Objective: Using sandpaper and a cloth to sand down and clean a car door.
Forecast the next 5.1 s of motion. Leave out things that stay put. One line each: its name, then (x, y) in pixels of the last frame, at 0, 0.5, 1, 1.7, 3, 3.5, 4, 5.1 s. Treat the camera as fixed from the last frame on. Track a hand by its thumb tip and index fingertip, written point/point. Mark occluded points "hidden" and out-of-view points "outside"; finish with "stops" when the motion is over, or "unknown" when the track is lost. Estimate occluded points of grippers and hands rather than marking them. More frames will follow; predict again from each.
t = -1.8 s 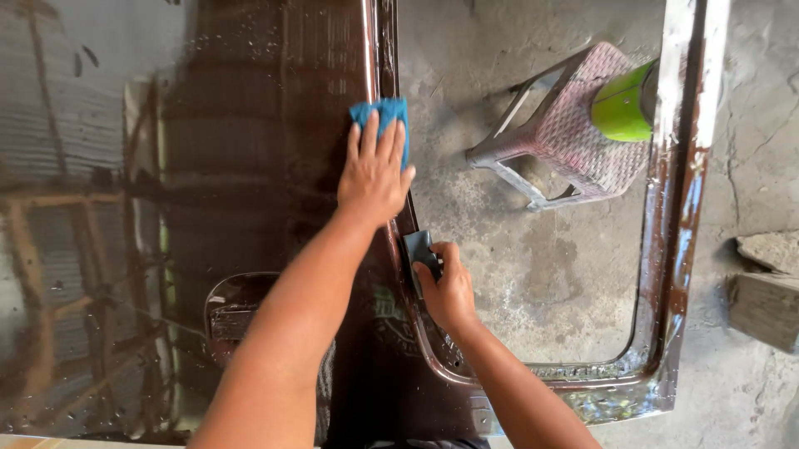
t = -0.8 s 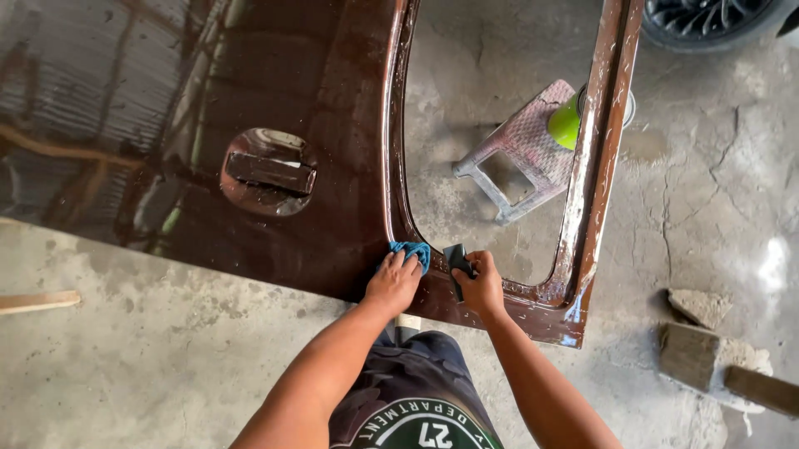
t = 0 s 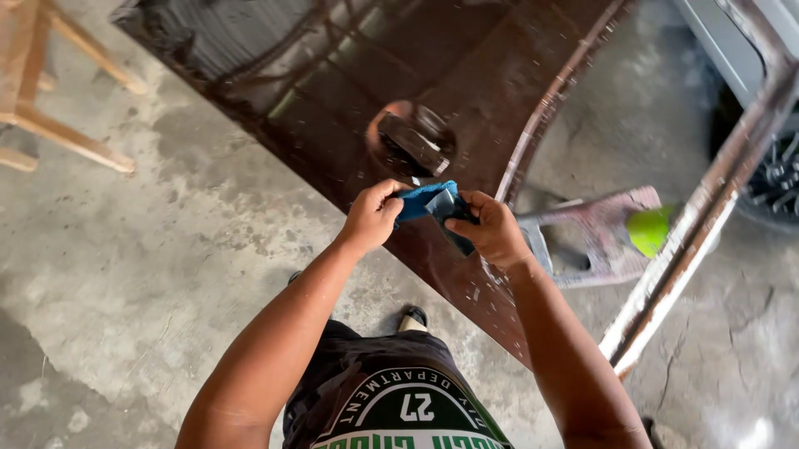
blue cloth: (422, 200) (190, 144) outside outside outside outside outside outside
dark sandpaper block: (454, 220) (233, 147) (12, 90) outside outside outside outside hidden
left hand: (399, 200)/(411, 193) (166, 138)/(183, 132) outside outside outside outside outside outside
right hand: (447, 223)/(446, 198) (224, 147)/(227, 123) outside outside outside outside outside outside

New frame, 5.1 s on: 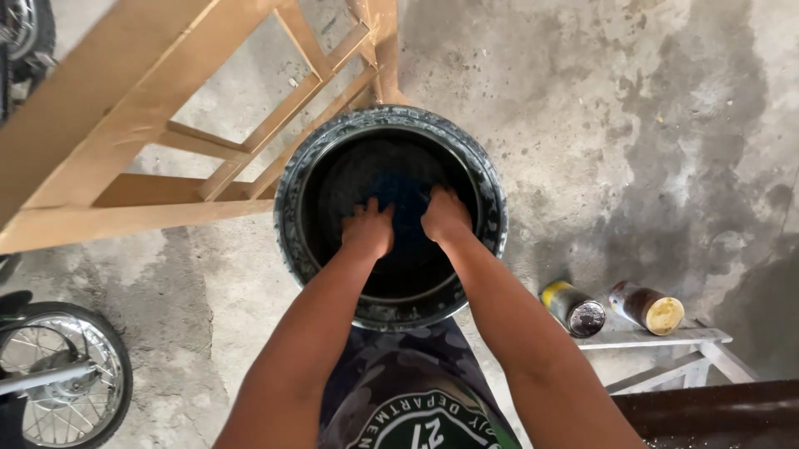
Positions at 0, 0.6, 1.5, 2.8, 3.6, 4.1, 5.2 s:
blue cloth: (402, 200) (397, 219) (397, 195) (394, 246) (485, 281) (443, 282) (448, 290)
dark sandpaper block: hidden hidden hidden (508, 291) (512, 284) (482, 289) (492, 299)
left hand: (383, 235)/(392, 205) (380, 233)/(376, 228) (375, 210)/(359, 197) (351, 221)/(353, 210) (447, 277)/(457, 237) (445, 289)/(438, 275) (446, 281)/(435, 276)
right hand: (432, 215)/(434, 191) (409, 217)/(412, 210) (421, 211)/(428, 195) (504, 284)/(520, 263) (509, 281)/(513, 263) (479, 286)/(479, 265) (482, 296)/(479, 280)

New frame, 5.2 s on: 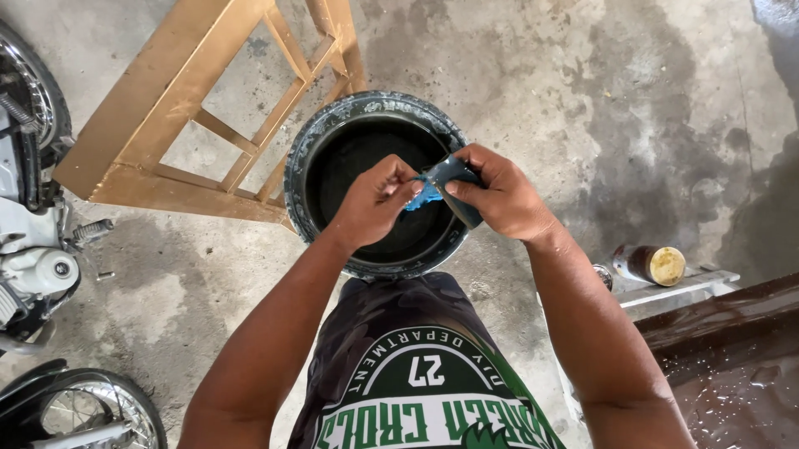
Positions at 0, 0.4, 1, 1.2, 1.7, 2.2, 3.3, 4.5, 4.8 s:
blue cloth: (423, 195) (416, 197) (387, 167) (385, 190) (387, 183) (402, 146) (400, 172) (378, 193) (377, 190)
dark sandpaper block: (457, 190) (450, 186) (435, 159) (439, 167) (448, 186) (490, 127) (427, 200) (460, 209) (451, 216)
left hand: (421, 189)/(411, 189) (432, 219)/(422, 213) (359, 181)/(348, 183) (362, 207)/(365, 196) (337, 187)/(333, 189) (380, 171)/(378, 150) (404, 156)/(405, 138) (337, 206)/(343, 170) (323, 184)/(319, 173)
right hand: (448, 188)/(444, 178) (445, 182)/(442, 168) (439, 168)/(438, 146) (411, 194)/(405, 184) (445, 191)/(443, 185) (483, 126)/(473, 109) (426, 199)/(411, 178) (456, 204)/(453, 181) (443, 216)/(450, 179)

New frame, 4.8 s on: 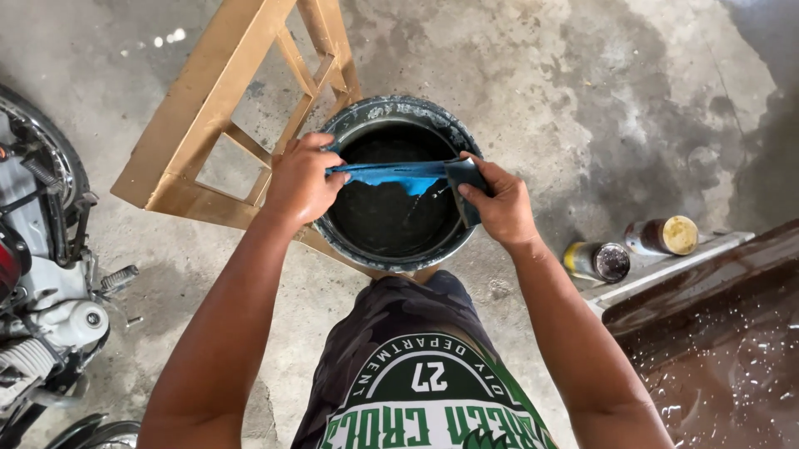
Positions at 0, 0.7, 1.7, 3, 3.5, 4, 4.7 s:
blue cloth: (395, 176) (408, 199) (498, 249) outside outside outside outside
dark sandpaper block: (466, 190) (401, 252) (529, 288) outside outside outside outside
left hand: (345, 178)/(340, 169) (400, 186)/(398, 185) (489, 240)/(490, 229) outside outside outside outside
right hand: (459, 190)/(460, 156) (396, 253)/(401, 215) (523, 288)/(529, 265) outside outside outside outside

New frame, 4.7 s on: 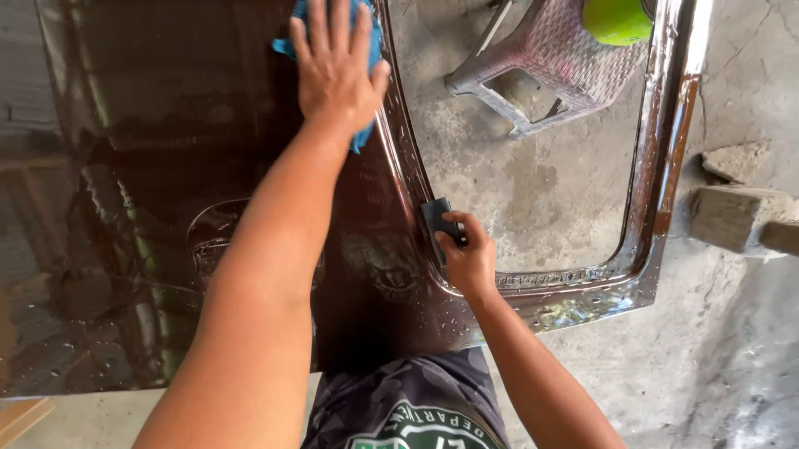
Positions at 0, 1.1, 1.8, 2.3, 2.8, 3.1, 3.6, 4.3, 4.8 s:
blue cloth: (340, 56) (416, 253) (311, 151) (305, 128) (317, 131) (323, 180) (324, 176) stops
dark sandpaper block: (441, 228) (462, 229) (406, 128) (411, 153) (431, 200) (404, 118) (417, 166) (408, 131) (429, 205)
left hand: (386, 59)/(363, 0) (447, 281)/(437, 239) (356, 163)/(322, 118) (354, 140)/(314, 96) (369, 147)/(335, 98) (368, 203)/(344, 152) (375, 200)/(345, 151) (379, 203)/(351, 152) (375, 203)/(353, 153)
right hand: (440, 234)/(447, 217) (459, 234)/(465, 227) (409, 139)/(413, 116) (415, 161)/(419, 139) (432, 206)/(433, 185) (406, 130)/(409, 104) (420, 180)/(423, 157) (409, 140)/(414, 116) (432, 215)/(434, 194)

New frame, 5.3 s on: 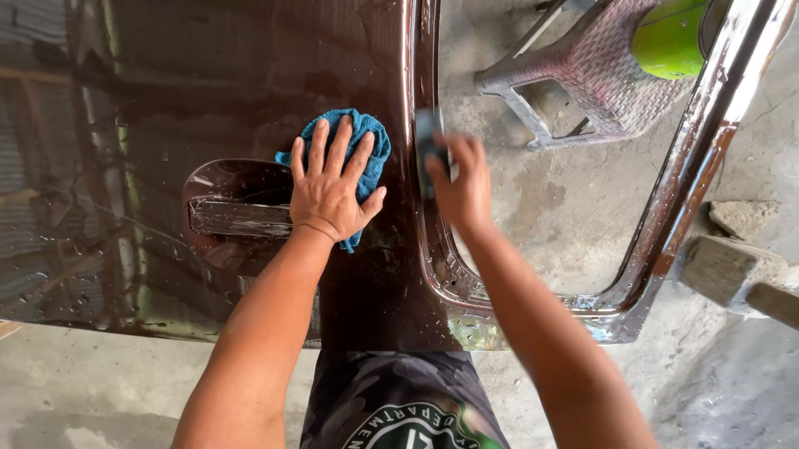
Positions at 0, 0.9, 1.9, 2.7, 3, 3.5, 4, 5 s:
dark sandpaper block: (429, 150) (438, 218) (427, 98) (427, 102) (446, 252) (430, 156) (432, 189) (432, 174)
right hand: (432, 163)/(437, 135) (438, 228)/(443, 199) (425, 110)/(432, 76) (427, 111)/(435, 75) (448, 263)/(449, 236) (432, 167)/(437, 133) (433, 199)/(437, 171) (433, 184)/(437, 153)

